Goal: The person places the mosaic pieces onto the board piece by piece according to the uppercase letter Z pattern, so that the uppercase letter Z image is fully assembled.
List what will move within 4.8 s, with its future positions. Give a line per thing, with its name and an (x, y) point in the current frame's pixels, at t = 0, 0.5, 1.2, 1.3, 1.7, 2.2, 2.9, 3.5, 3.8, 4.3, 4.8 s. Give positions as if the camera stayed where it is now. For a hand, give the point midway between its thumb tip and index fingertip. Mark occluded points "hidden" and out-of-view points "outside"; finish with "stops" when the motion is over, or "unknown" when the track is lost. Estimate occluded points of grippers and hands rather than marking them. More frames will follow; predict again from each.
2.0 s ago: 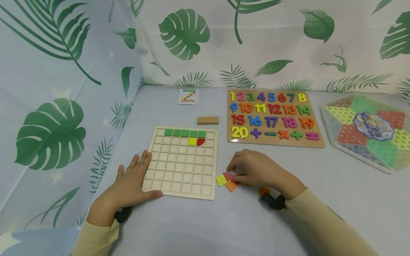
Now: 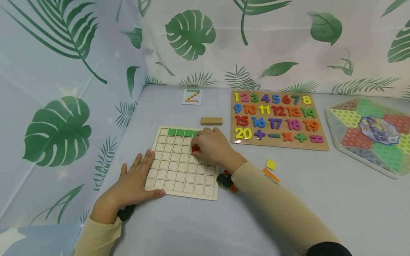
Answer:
yellow square tile: (271, 164) (271, 164) (271, 164) (271, 164) (271, 164) (271, 164) (266, 160) (211, 150) (193, 148) (185, 149) (185, 149)
right hand: (200, 151) (199, 150) (220, 152) (224, 153) (248, 159) (273, 165) (272, 162) (217, 152) (200, 149) (192, 149) (193, 150)

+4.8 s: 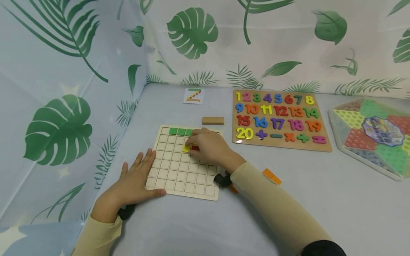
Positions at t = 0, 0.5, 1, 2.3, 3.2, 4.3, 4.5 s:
red quarter-circle tile: (231, 173) (231, 173) (230, 174) (231, 166) (199, 157) (184, 155) (184, 155)
right hand: (194, 150) (215, 156) (231, 171) (235, 169) (202, 160) (190, 158) (190, 158)

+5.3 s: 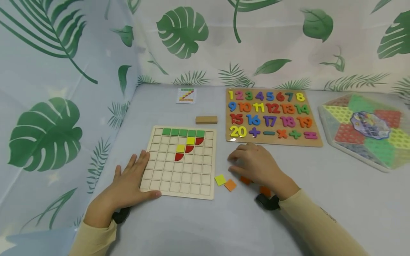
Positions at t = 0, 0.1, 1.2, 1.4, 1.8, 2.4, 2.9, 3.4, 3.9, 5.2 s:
yellow square tile: (248, 169) (248, 169) (232, 161) (212, 158) (178, 155) (169, 156) stops
right hand: (236, 165) (240, 166) (236, 163) (216, 160) (184, 157) (177, 158) (179, 158) (200, 164) (225, 167) (261, 179)

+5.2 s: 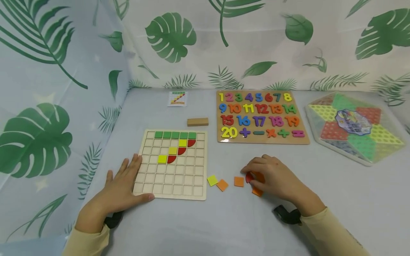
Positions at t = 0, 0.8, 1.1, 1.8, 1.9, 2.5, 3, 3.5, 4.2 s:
red quarter-circle tile: (249, 178) (244, 176) (242, 174) (241, 176) (242, 174) (243, 172) (215, 165) (176, 165) (159, 166)
right hand: (251, 178) (247, 176) (247, 175) (244, 180) (245, 178) (247, 176) (218, 169) (180, 168) (165, 168)

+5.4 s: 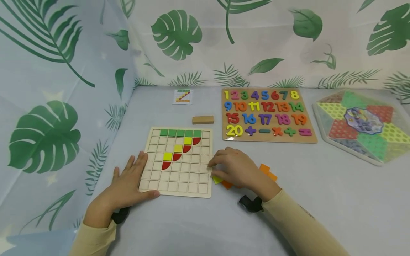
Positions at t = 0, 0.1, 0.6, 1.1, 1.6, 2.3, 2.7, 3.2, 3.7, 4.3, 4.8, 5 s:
yellow square tile: (217, 180) (217, 180) (218, 178) (208, 171) (176, 166) (154, 167) stops
right hand: (217, 171) (219, 174) (223, 179) (214, 172) (183, 166) (164, 166) (164, 166) (164, 166) (178, 164) (212, 163) (233, 182) (234, 184)

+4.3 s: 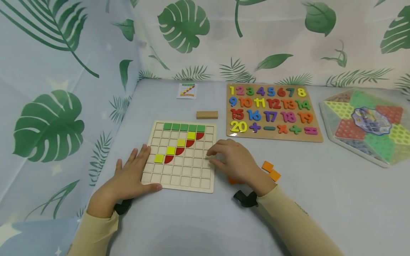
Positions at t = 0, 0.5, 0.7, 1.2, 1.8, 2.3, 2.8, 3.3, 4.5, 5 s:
orange square tile: (233, 181) (233, 178) (233, 179) (203, 171) (160, 167) stops
orange square tile: (243, 178) (243, 178) (243, 178) (243, 178) (243, 178) (243, 178) (243, 178) hidden (241, 179) (219, 172)
right hand: (215, 159) (236, 179) (237, 180) (208, 172) (167, 168) (164, 168) (174, 170) (219, 169) (245, 179) (224, 173)

